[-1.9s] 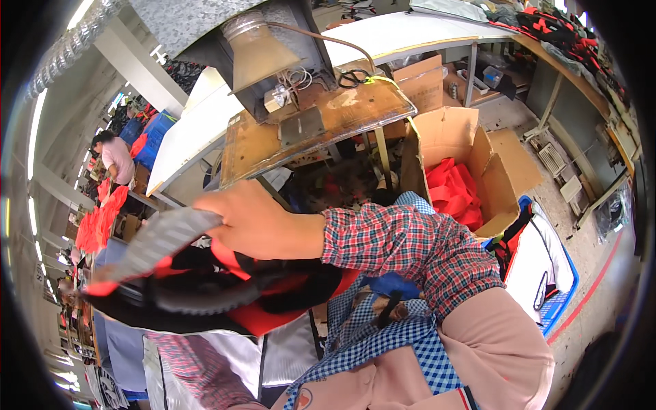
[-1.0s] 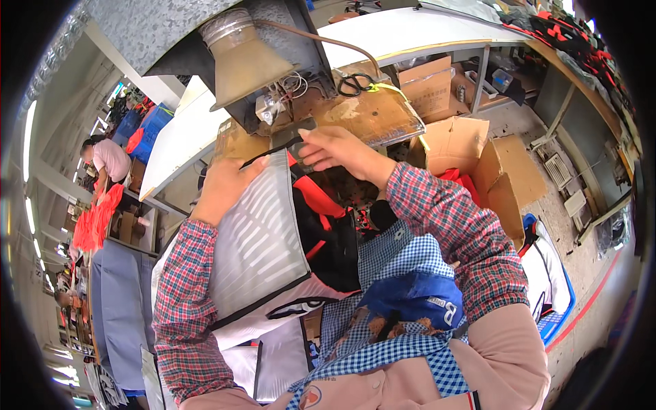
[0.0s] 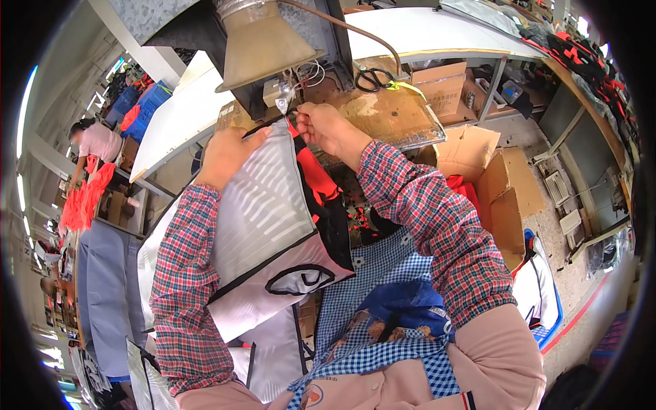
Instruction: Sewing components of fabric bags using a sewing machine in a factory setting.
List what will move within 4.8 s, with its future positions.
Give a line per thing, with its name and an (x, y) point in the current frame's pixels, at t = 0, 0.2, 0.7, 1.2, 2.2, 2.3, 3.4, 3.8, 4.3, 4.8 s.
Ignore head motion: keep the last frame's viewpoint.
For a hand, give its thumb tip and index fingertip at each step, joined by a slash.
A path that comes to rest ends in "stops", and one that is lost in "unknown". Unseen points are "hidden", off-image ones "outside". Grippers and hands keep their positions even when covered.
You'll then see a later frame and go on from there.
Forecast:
silver-grey fabric bag with black trim: (264, 220) (263, 221) (263, 219) (260, 222) (480, 327) (472, 314) (393, 281) (381, 244) (364, 221) (362, 216)
right hand: (296, 107)/(298, 116) (297, 107)/(299, 117) (298, 107)/(300, 114) (325, 90)/(320, 99) (585, 219)/(573, 197) (580, 264)/(571, 243) (349, 171)/(369, 177) (338, 140)/(357, 145) (327, 118)/(350, 125) (325, 111)/(348, 120)

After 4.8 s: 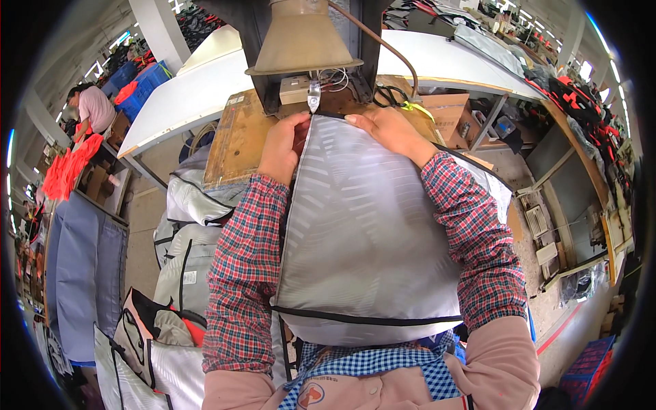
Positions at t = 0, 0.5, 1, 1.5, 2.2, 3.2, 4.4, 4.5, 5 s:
silver-grey fabric bag with black trim: (367, 225) (368, 223) (369, 225) (405, 282) (547, 365) (426, 241) (405, 212) (405, 212) (404, 206)
left hand: (304, 114)/(307, 114) (300, 110)/(302, 110) (259, 166)/(259, 168) (352, 279)/(382, 276) (572, 307)/(591, 271) (319, 142)/(327, 146) (301, 109)/(305, 110) (299, 108)/(303, 109) (228, 168)/(231, 172)
right hand: (350, 118)/(367, 132) (352, 117)/(364, 124) (353, 116)/(367, 125) (374, 187)/(379, 175) unknown

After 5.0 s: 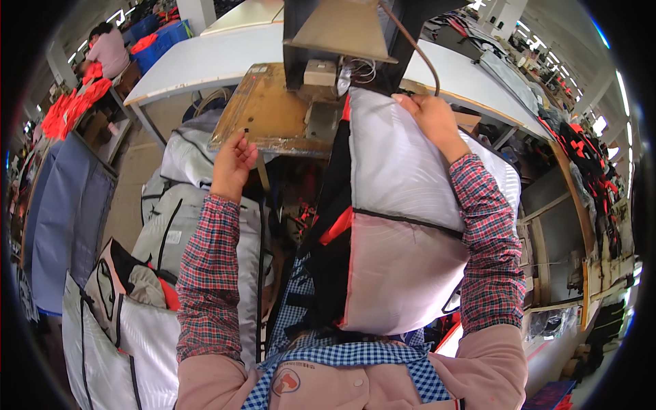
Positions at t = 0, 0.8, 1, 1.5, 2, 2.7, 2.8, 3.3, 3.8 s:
silver-grey fabric bag with black trim: (405, 205) (471, 322) (517, 327) hidden (553, 120) stops
left hand: (240, 132)/(241, 137) (515, 291)/(514, 277) (549, 277)/(550, 269) unknown
right hand: (396, 101)/(411, 113) (522, 252)/(522, 240) (545, 375)/(562, 352) (588, 153)/(599, 161) (462, 225)/(463, 216) (416, 298)/(416, 290) (419, 300)/(419, 290) (419, 300)/(417, 291) (420, 279)/(423, 280)

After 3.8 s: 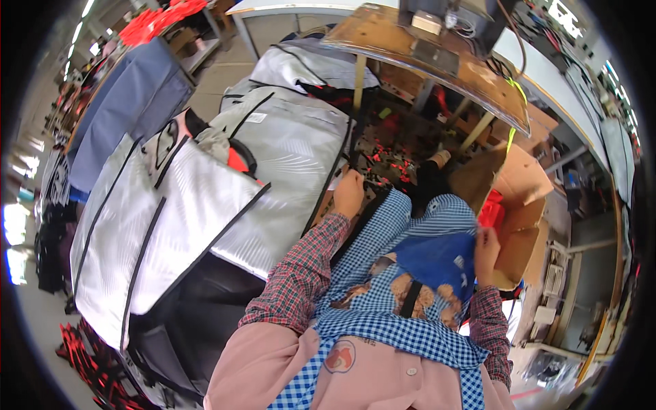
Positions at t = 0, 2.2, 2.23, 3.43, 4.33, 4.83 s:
silver-grey fabric bag with black trim: (179, 225) (204, 217) (210, 215) (300, 160) (336, 140) (341, 138)
left hand: (365, 179)/(360, 180) (141, 154)/(128, 139) (139, 130)/(125, 116) (399, 29)/(363, 34) (410, 32)/(387, 39) (406, 26)/(383, 33)
right hand: (478, 229)/(480, 233) (270, 204)/(271, 209) (275, 213)/(276, 217) (448, 245)/(431, 227) (451, 41)/(446, 44) (448, 35)/(446, 41)

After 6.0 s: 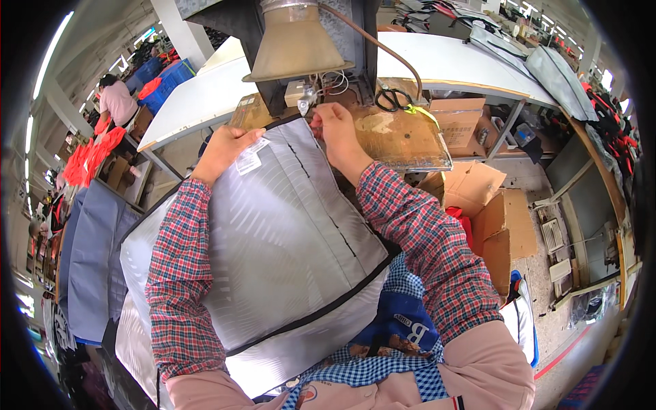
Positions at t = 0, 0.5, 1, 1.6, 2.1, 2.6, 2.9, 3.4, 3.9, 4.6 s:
silver-grey fabric bag with black trim: (273, 246) (287, 278) (282, 356) (272, 289) (272, 248) (274, 231) (277, 222) (278, 221) (277, 219) (278, 227)
left hand: (260, 133)/(250, 150) (263, 149)/(250, 173) outside/(260, 379) (269, 197)/(244, 204) (278, 165)/(252, 180) (280, 145)/(265, 157) (281, 140)/(265, 152) (279, 136)/(261, 154) (278, 137)/(262, 153) (276, 143)/(262, 159)
right hand: (318, 107)/(314, 112) (348, 241)/(324, 229) (307, 272)/(295, 253) (336, 236)/(323, 218) (317, 125)/(319, 138) (313, 119)/(313, 127) (314, 115)/(313, 123) (314, 112)/(313, 121) (314, 111)/(310, 124) (339, 110)/(337, 117)

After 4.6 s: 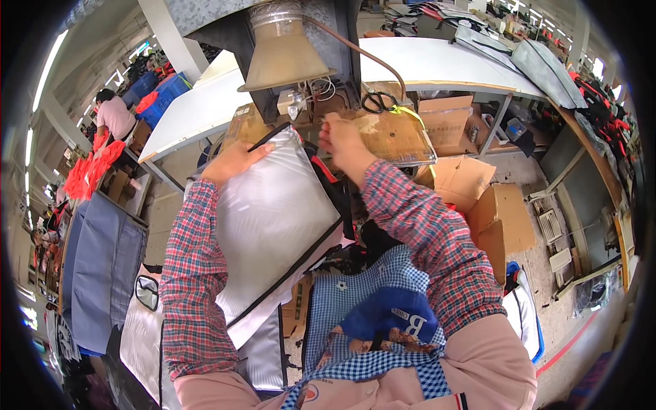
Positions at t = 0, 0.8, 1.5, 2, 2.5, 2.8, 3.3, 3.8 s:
silver-grey fabric bag with black trim: (275, 225) (450, 281) (408, 302) (389, 291) (390, 290) (381, 262) (371, 230) (364, 217)
left hand: (269, 148)/(257, 164) (414, 383)/(436, 310) (428, 356)/(429, 318) (421, 353)/(425, 316) (297, 191)/(300, 184) (301, 157)/(309, 163) (295, 125)/(296, 135) (288, 114)/(291, 122)
right hand: (326, 115)/(325, 122) (514, 219)/(505, 191) (425, 147)/(413, 154) (355, 205)/(371, 199) (347, 192)/(366, 190) (331, 165)/(353, 164) (324, 133)/(344, 133) (316, 121)/(337, 123)

